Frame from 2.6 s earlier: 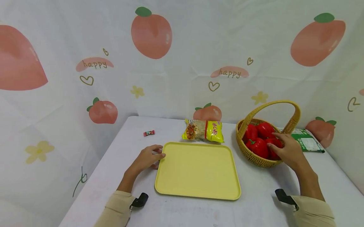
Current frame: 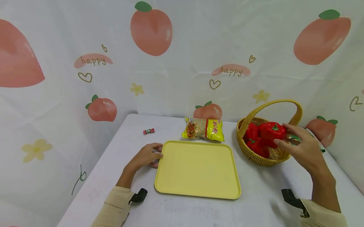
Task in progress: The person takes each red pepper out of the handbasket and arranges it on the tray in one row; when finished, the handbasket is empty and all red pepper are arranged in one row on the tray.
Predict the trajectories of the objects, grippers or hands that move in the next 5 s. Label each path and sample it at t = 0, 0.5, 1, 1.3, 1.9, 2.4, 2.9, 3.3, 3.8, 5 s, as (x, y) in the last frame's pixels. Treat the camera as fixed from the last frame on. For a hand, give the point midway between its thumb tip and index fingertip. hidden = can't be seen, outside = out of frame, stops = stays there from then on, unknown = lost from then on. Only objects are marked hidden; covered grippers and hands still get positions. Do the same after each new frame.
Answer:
red bell pepper: (272, 134) (257, 135) (230, 142) (220, 144) (202, 145) (189, 145) (182, 145) (177, 146) (175, 148) (173, 148)
right hand: (279, 133) (262, 134) (233, 142) (222, 144) (204, 146) (190, 146) (183, 145) (179, 146) (177, 149) (176, 148)

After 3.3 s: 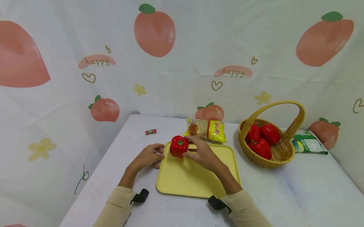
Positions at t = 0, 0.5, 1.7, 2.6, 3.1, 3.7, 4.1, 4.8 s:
right hand: (181, 146) (179, 149) (178, 148) (199, 140) (219, 135) (246, 132) (258, 132) (258, 139)

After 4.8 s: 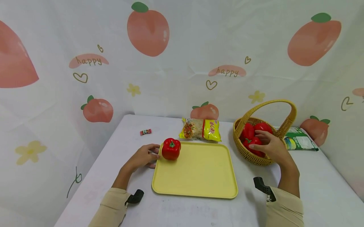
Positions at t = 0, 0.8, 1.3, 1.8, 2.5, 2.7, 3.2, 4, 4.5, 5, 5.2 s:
red bell pepper: (254, 147) (253, 146) (254, 143) (252, 138) (230, 139) (224, 140) (212, 144) (197, 149) (192, 150) stops
right hand: (252, 138) (251, 142) (255, 137) (254, 133) (232, 136) (226, 137) (213, 142) (198, 147) (192, 149) stops

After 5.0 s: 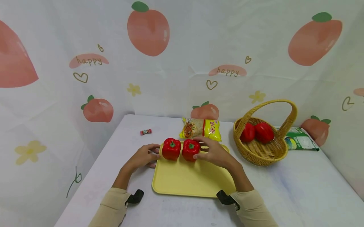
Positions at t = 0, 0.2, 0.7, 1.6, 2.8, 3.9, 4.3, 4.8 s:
right hand: (190, 149) (191, 149) (191, 149) (192, 147) (225, 142) (262, 132) (263, 127) (262, 125)

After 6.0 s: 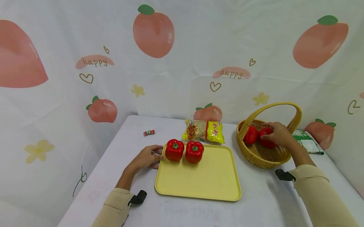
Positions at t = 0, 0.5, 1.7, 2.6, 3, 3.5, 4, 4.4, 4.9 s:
red bell pepper: (268, 137) (268, 138) (265, 139) (252, 144) (239, 147) (224, 149) (218, 152) (216, 153) (214, 154)
right hand: (262, 132) (263, 133) (265, 137) (253, 144) (240, 147) (225, 149) (219, 151) (217, 153) (215, 154)

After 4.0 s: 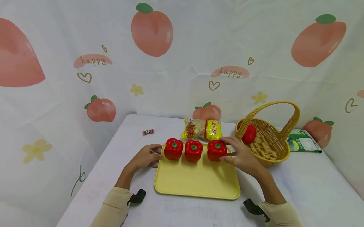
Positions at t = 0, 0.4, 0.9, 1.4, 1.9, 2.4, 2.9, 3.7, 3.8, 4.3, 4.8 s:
right hand: (218, 150) (216, 152) (214, 152) (214, 153) (214, 153) (214, 153) (221, 148) (252, 137) (255, 134) (262, 128) (256, 126)

